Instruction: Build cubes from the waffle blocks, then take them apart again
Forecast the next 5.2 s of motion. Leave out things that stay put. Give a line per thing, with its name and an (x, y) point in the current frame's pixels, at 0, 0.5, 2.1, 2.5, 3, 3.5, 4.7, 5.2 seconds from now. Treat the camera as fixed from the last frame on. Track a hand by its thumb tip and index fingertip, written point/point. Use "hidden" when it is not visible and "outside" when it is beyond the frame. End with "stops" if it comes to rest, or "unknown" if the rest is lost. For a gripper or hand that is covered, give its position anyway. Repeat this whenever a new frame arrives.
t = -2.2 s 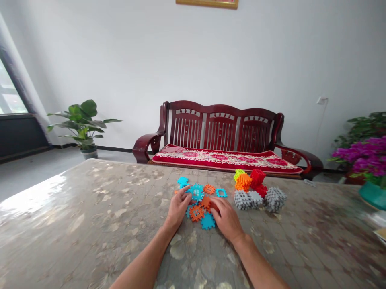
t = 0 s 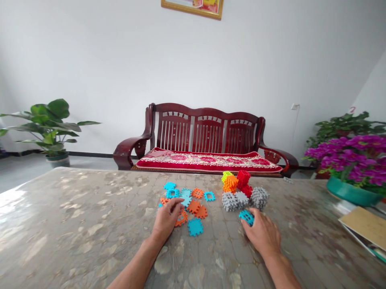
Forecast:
solid blue waffle tile: (170, 186) (170, 186) hidden hidden hidden (170, 187) (203, 220) (202, 219)
blue square waffle frame: (173, 193) (173, 193) (173, 193) (175, 195) (175, 191) (184, 215) stops
left hand: (181, 204)/(184, 201) (166, 201)/(167, 195) (170, 200)/(175, 188) (170, 201)/(172, 191) (172, 198)/(171, 191) (175, 190)/(173, 180) (183, 201)/(182, 191) (161, 206)/(159, 198)
right hand: (246, 219)/(250, 212) (247, 214)/(248, 209) (216, 225)/(211, 228) (216, 225)/(212, 227) (216, 225)/(212, 227) (216, 224)/(211, 227) (218, 224)/(212, 224) (204, 228)/(206, 211)

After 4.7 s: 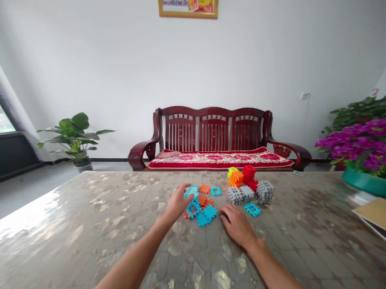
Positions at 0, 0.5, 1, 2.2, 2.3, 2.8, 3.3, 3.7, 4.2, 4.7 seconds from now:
solid blue waffle tile: (203, 219) (203, 219) (203, 219) (203, 219) (203, 219) (203, 219) (205, 220) (218, 211) (217, 214) (243, 203)
solid blue waffle tile: (210, 212) (209, 212) (217, 207) (252, 208) (252, 208) (251, 209) (251, 209) (251, 209) (251, 209) hidden
left hand: (190, 195)/(190, 187) (171, 201)/(169, 194) (172, 199)/(170, 192) (172, 199)/(172, 194) stops
right hand: (224, 216)/(219, 215) (211, 219)/(213, 204) (222, 212)/(221, 203) (253, 212)/(256, 200) (253, 212)/(256, 201) (224, 217)/(222, 210) (208, 227)/(208, 226) (225, 210)/(225, 216) (217, 217)/(220, 202) (241, 205)/(248, 191)

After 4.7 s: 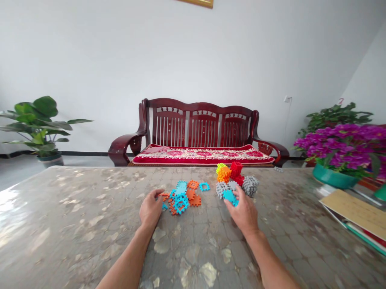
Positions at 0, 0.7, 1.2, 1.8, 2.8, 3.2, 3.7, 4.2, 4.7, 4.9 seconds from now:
solid blue waffle tile: (230, 197) (238, 201) (237, 200) hidden (238, 201) (238, 201) (238, 201) (238, 201) (238, 201) hidden
blue square waffle frame: (180, 204) (180, 204) (180, 204) (181, 201) (214, 200) (213, 200) (210, 207) (215, 207) (215, 209) (223, 200)
blue square waffle frame: hidden hidden hidden hidden (189, 205) (195, 211) (197, 215) stops
left hand: (160, 196)/(162, 192) (161, 196)/(162, 192) (161, 196)/(162, 192) (182, 207)/(181, 191) (186, 212)/(192, 198) (196, 220)/(200, 205) (190, 204)/(191, 195) (161, 193)/(163, 188) stops
right hand: (228, 200)/(235, 186) (238, 204)/(244, 192) (237, 204)/(242, 194) (227, 201)/(226, 194) (226, 204)/(219, 202) (219, 208)/(213, 201) (212, 214)/(209, 201) (219, 203)/(216, 199) (216, 213)/(215, 200) (224, 205)/(226, 193)

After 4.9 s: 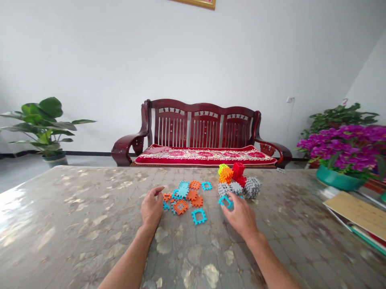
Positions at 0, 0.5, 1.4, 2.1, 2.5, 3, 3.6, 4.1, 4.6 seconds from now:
blue square waffle frame: (226, 201) (241, 201) stops
blue square waffle frame: (198, 216) (198, 216) (199, 217) (207, 213) (210, 212) (213, 208) (216, 206) (216, 211) (218, 212)
right hand: (226, 206)/(228, 194) (241, 202)/(248, 193) (202, 223)/(198, 210) (208, 217)/(206, 204) (212, 216)/(210, 204) (217, 214)/(214, 201) (216, 212)/(215, 202) (217, 216)/(214, 203) (219, 214)/(219, 201)

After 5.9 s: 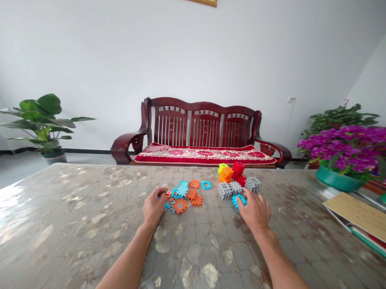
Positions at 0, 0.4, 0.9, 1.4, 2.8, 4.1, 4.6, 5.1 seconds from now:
blue square waffle frame: (206, 185) (206, 185) (206, 185) (205, 186) (210, 208) (239, 199) stops
left hand: (163, 194)/(166, 191) (163, 194)/(166, 191) (163, 194)/(166, 192) (163, 195)/(166, 192) (163, 194)/(167, 192) (163, 195)/(166, 192) (165, 195)/(168, 192) (174, 198)/(173, 194)
right hand: (239, 198)/(243, 190) (207, 214)/(202, 201) (209, 201)/(202, 189) (208, 194)/(203, 186) (211, 213)/(213, 199) (241, 200)/(247, 189) (221, 207)/(215, 202) (218, 211)/(211, 210)

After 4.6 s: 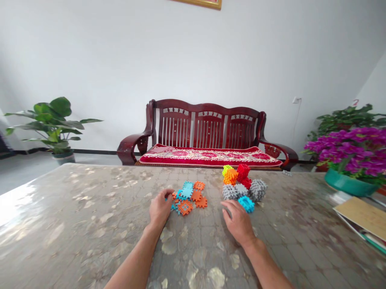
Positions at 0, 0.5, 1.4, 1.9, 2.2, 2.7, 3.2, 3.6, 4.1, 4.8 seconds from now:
blue square waffle frame: (182, 195) (183, 196) (184, 192) (195, 193) (203, 202) (206, 208) (246, 200) stops
left hand: (170, 196)/(174, 194) (179, 199)/(178, 195) (177, 197)/(176, 196) (190, 195)/(187, 196) (198, 206)/(197, 205) (199, 207)/(197, 208) (182, 192)/(182, 193) (176, 190)/(176, 190) (166, 195)/(168, 194) (164, 201)/(169, 197)
right hand: (227, 209)/(221, 204) (223, 214)/(216, 212) (222, 211)/(214, 212) (220, 210)/(216, 196) (212, 216)/(209, 196) (211, 215)/(207, 202) (246, 201)/(250, 192) (247, 202)/(251, 194) (232, 206)/(227, 202) (227, 212)/(220, 211)

